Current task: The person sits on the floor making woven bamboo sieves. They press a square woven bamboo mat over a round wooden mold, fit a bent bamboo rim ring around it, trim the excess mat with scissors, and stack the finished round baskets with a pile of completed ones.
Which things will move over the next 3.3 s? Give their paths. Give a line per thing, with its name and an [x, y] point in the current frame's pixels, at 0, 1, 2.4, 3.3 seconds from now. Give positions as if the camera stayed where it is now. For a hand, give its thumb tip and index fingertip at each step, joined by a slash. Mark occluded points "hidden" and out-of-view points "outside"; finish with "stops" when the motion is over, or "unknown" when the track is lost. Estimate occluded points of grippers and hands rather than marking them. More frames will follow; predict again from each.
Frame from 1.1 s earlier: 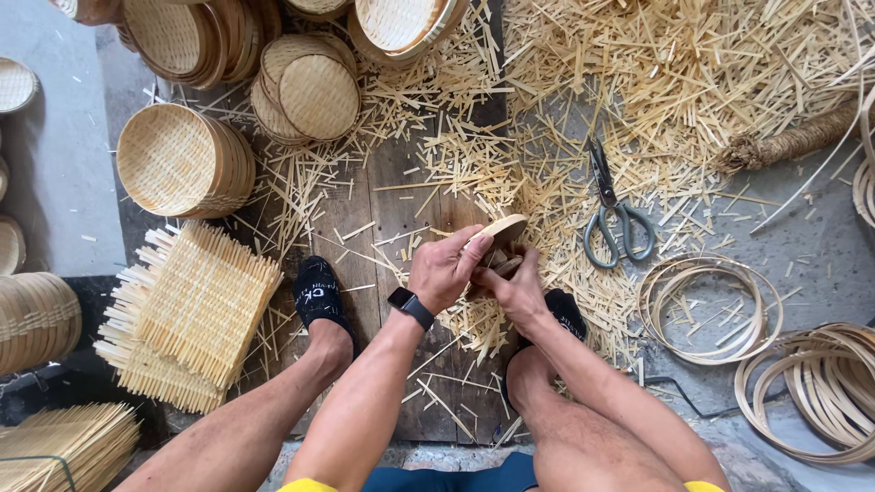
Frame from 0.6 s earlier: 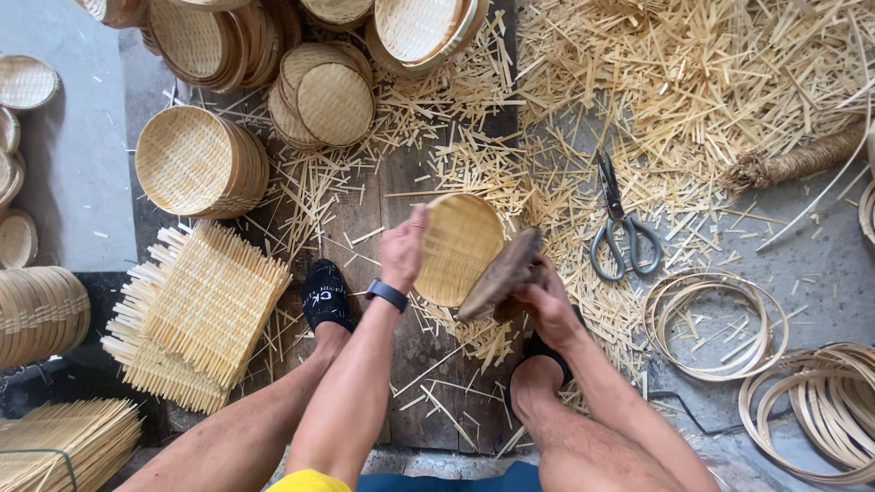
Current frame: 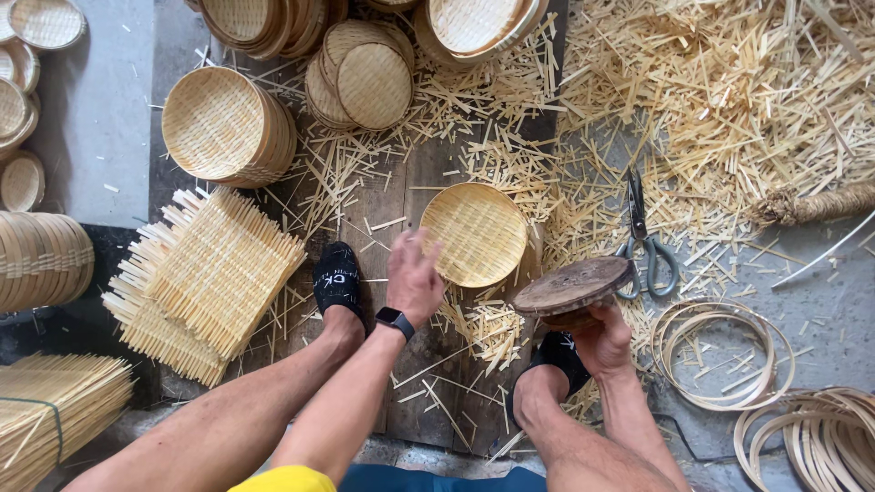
round woven bamboo basket: [473, 235] [207, 97] [208, 118] [208, 118]
round dark wooden mold: [573, 287] [585, 272] [497, 246] hidden
square woven bamboo mat: [228, 273] [228, 273] [243, 256] [477, 247]
left hand: [427, 272]/[437, 245] [250, 147]/[258, 138] [236, 256]/[231, 250] [492, 312]/[494, 280]
right hand: [597, 304]/[578, 282] [595, 268]/[583, 260] [533, 267]/[523, 271] [534, 267]/[541, 252]

